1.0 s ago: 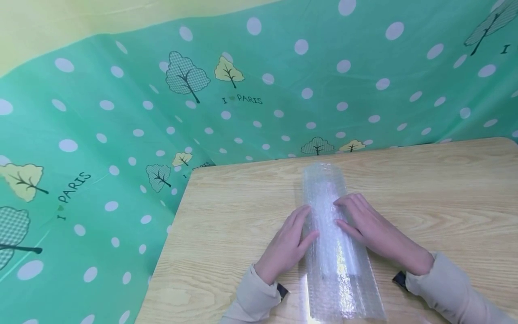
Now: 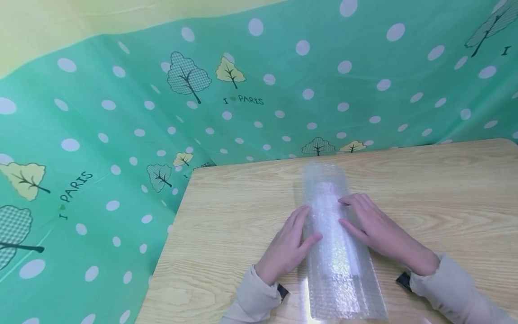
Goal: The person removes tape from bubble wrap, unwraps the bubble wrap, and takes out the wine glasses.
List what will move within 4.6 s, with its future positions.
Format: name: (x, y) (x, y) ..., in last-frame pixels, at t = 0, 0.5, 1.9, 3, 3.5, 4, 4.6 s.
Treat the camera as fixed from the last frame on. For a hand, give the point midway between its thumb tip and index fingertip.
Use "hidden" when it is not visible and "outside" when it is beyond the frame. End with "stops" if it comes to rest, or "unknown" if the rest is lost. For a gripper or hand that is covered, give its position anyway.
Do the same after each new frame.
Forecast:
right hand: (339, 212) (343, 211) (343, 214) (344, 216) (352, 216) (359, 216) (362, 216)

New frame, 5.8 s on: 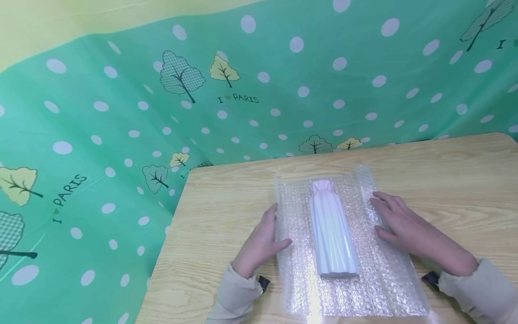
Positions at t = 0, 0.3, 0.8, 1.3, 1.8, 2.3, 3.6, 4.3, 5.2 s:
left hand: (281, 223) (279, 223) (274, 223) (269, 224) (263, 225) (259, 224) (257, 223) (270, 217) (296, 207)
right hand: (373, 215) (375, 215) (381, 213) (388, 210) (392, 210) (395, 210) (417, 200) (389, 187) (359, 191)

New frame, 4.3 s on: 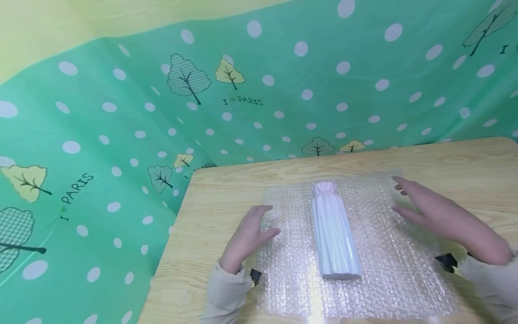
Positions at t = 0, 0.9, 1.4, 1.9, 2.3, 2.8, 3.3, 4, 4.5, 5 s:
left hand: (273, 218) (299, 209) (304, 210) (310, 213) (317, 216) (321, 217) stops
right hand: (392, 189) (362, 193) (350, 199) (343, 205) (338, 208) stops

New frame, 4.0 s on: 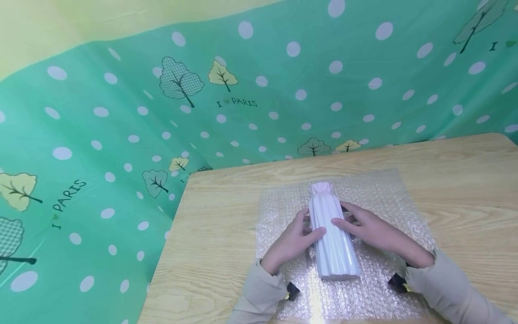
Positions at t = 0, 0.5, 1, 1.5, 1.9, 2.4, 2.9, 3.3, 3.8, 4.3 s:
white ribbed vase: (332, 230) (332, 231) (333, 229) (333, 226) (331, 220) (329, 216) (328, 210) (326, 206) stops
right hand: (333, 210) (334, 211) (335, 208) (337, 204) (337, 201) (337, 200) (339, 199) (340, 202) (338, 205) (336, 205)

